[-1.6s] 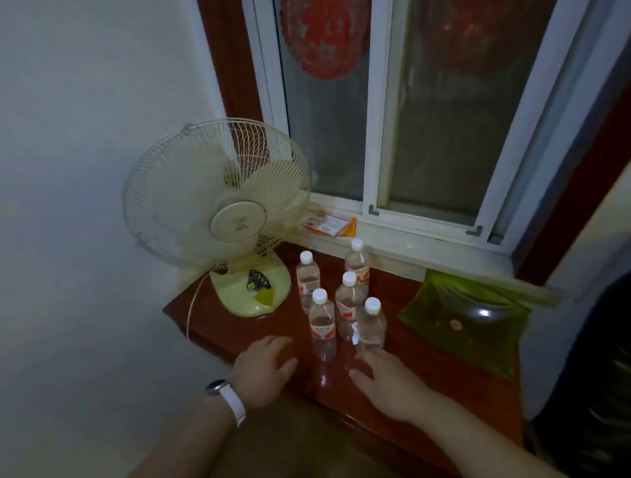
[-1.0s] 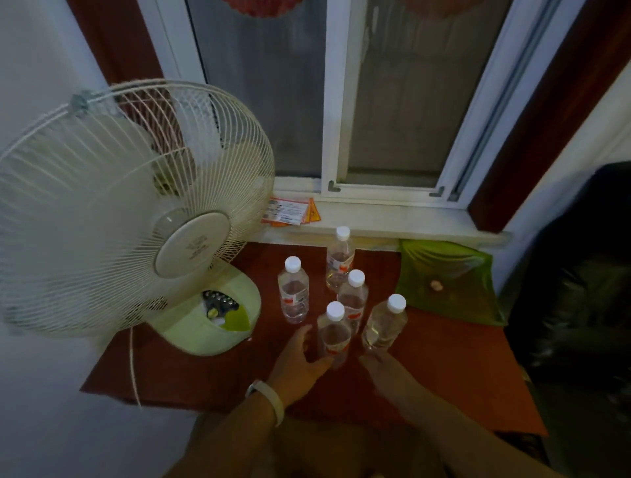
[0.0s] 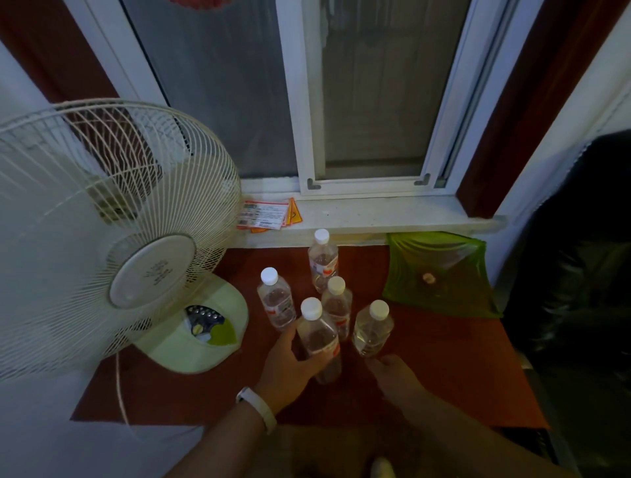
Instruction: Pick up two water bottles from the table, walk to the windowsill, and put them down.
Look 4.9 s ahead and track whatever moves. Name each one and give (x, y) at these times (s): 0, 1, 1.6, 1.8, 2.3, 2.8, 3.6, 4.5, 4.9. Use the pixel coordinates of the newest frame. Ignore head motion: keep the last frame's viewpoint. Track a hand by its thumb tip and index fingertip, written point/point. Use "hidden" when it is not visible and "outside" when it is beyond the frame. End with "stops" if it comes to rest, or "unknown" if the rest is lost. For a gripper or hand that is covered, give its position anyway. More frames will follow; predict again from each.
clear water bottle with red and white label: (319, 341) (326, 351) (357, 340) (374, 345) (528, 470) hidden hidden hidden hidden
clear water bottle with torn white label: (372, 330) (375, 328) (424, 337) (463, 360) outside hidden hidden hidden hidden
left hand: (333, 353)/(313, 318) (343, 362)/(328, 329) (371, 357)/(359, 321) (386, 363)/(380, 326) outside/(541, 444) unknown
right hand: (365, 358)/(371, 369) (365, 335)/(370, 325) (411, 350)/(432, 336) (443, 369)/(467, 356) outside unknown

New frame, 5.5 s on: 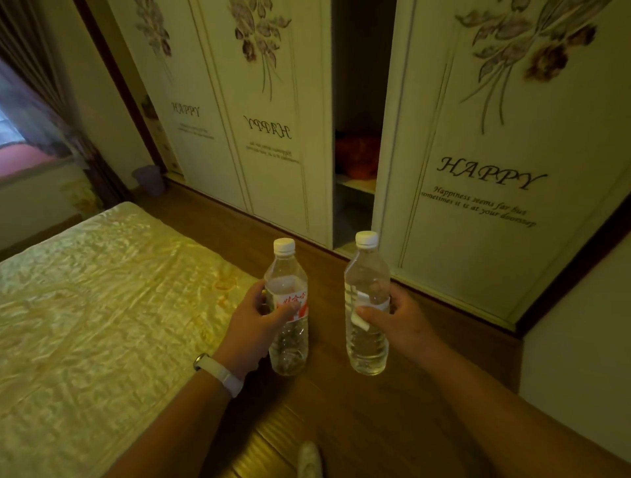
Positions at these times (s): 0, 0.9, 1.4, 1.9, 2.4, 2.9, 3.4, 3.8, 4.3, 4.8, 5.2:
clear water bottle with red and white label: (287, 307) (287, 179) (293, 139) (251, 144) (206, 125) (183, 121) (168, 100) (142, 111) (108, 102) (93, 99) (80, 95)
clear water bottle with torn white label: (367, 304) (328, 174) (329, 132) (280, 129) (234, 105) (208, 110) (191, 99) (167, 102) (134, 91) (116, 93) (99, 86)
left hand: (297, 303)/(287, 280) (292, 173)/(286, 170) (296, 133)/(289, 132) (252, 136)/(245, 139) (208, 118)/(200, 121) (183, 117)/(176, 116) (168, 96)/(161, 96) (141, 109)/(137, 106) (107, 100)/(104, 98) (93, 95)/(88, 97) (79, 91)/(72, 93)
right hand: (357, 308)/(362, 288) (322, 173)/(328, 167) (325, 133)/(327, 127) (277, 130)/(278, 126) (231, 104)/(231, 104) (206, 109)/(205, 108) (189, 98)/(188, 98) (165, 102)/(164, 101) (132, 91)/(132, 90) (114, 93)/(113, 92) (98, 84)/(96, 87)

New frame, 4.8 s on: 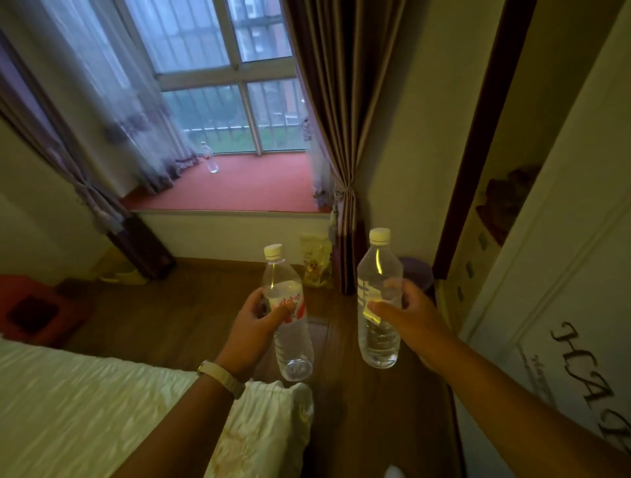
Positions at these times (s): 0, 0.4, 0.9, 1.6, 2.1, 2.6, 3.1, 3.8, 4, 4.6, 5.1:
clear water bottle with red and white label: (286, 313) (293, 253) (261, 213) (197, 178) (187, 151) (179, 145) (140, 147) (139, 148) (147, 145) (174, 148) (196, 152)
clear water bottle with torn white label: (380, 299) (367, 230) (311, 195) (239, 161) (221, 145) (210, 139) (178, 143) (170, 143) (173, 140) (197, 147) (212, 151)
left hand: (289, 306)/(285, 290) (297, 244)/(286, 235) (261, 205)/(255, 202) (196, 169)/(191, 172) (187, 144)/(183, 147) (180, 140)/(176, 142) (142, 143)/(139, 142) (141, 145)/(139, 146) (149, 143)/(146, 143) (177, 151)/(174, 147) (198, 154)/(196, 152)
right hand: (369, 302)/(379, 284) (362, 232)/(364, 221) (305, 198)/(309, 187) (234, 161)/(238, 161) (217, 144)/(218, 144) (207, 140)/(207, 137) (174, 145)/(177, 141) (165, 144)/(170, 141) (168, 140)/(173, 139) (192, 149)/(198, 146) (206, 152)/(216, 152)

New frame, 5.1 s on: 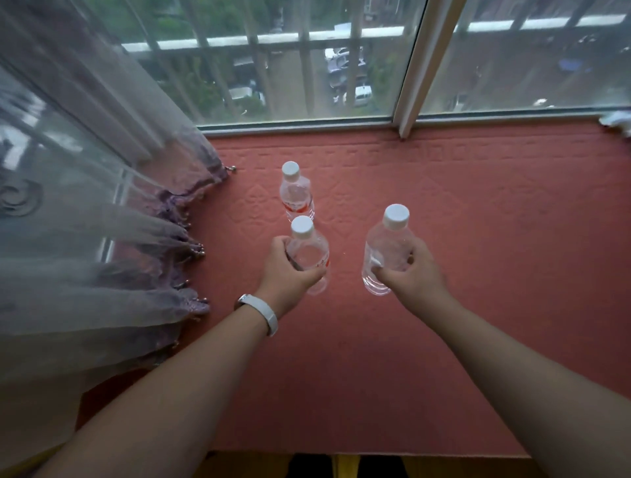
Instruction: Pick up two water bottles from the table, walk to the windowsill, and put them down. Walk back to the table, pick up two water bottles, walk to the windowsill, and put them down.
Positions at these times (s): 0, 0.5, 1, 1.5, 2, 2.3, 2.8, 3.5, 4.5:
clear water bottle with red and white label: (309, 253) (329, 232) (325, 236) (327, 236) (327, 236) (327, 236) (327, 236) (327, 236) hidden
clear water bottle with torn white label: (386, 250) (382, 231) (379, 243) (379, 249) (379, 249) (379, 249) (379, 249) (379, 249) hidden
left hand: (328, 270)/(300, 245) (342, 250)/(319, 223) (347, 250)/(319, 227) (339, 258)/(310, 229) (335, 301)/(313, 255) (352, 359)/(334, 288) (270, 456)/(285, 329) outside unknown
right hand: (374, 270)/(392, 240) (366, 245)/(387, 224) (363, 256)/(384, 234) (379, 259)/(400, 232) (433, 268)/(435, 244) (483, 308)/(479, 277) (483, 473)/(487, 375) unknown

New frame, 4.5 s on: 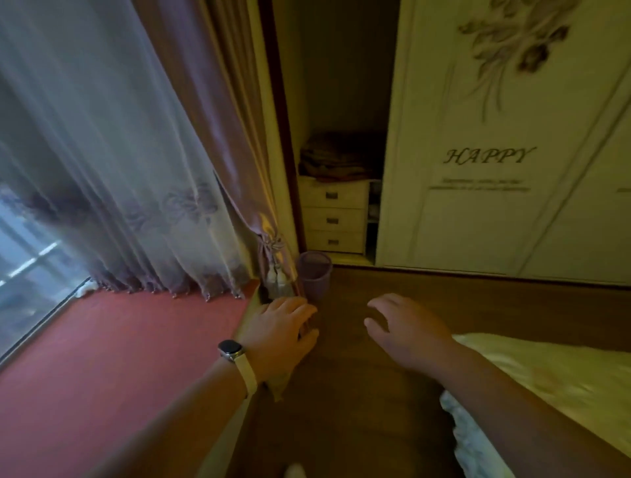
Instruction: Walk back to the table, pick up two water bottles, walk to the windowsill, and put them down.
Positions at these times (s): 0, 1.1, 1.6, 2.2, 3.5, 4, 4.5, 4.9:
left hand: (318, 326)/(317, 304) (393, 197)/(400, 192) (463, 169)/(467, 164) (521, 154)/(527, 153) outside outside outside outside
right hand: (363, 315)/(365, 297) (425, 204)/(434, 204) (487, 178)/(493, 177) (547, 164)/(557, 164) outside outside outside outside

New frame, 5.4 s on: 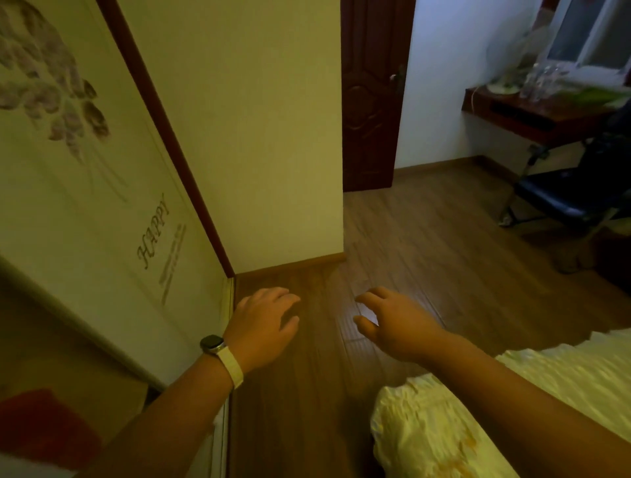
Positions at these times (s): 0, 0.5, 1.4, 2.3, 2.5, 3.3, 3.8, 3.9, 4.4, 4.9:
left hand: (297, 313)/(300, 293) (313, 228)/(315, 219) (342, 159)/(347, 156) (424, 122)/(428, 120) (430, 120)/(432, 119) (447, 96)/(448, 98) (471, 82)/(473, 82) (478, 78)/(479, 77) (483, 78)/(485, 78) (485, 67)/(487, 68)
right hand: (352, 317)/(353, 294) (351, 236)/(354, 226) (367, 162)/(374, 158) (450, 125)/(455, 125) (453, 124)/(458, 124) (464, 97)/(468, 97) (488, 84)/(492, 85) (497, 77)/(500, 77) (498, 78)/(500, 78) (501, 65)/(505, 66)

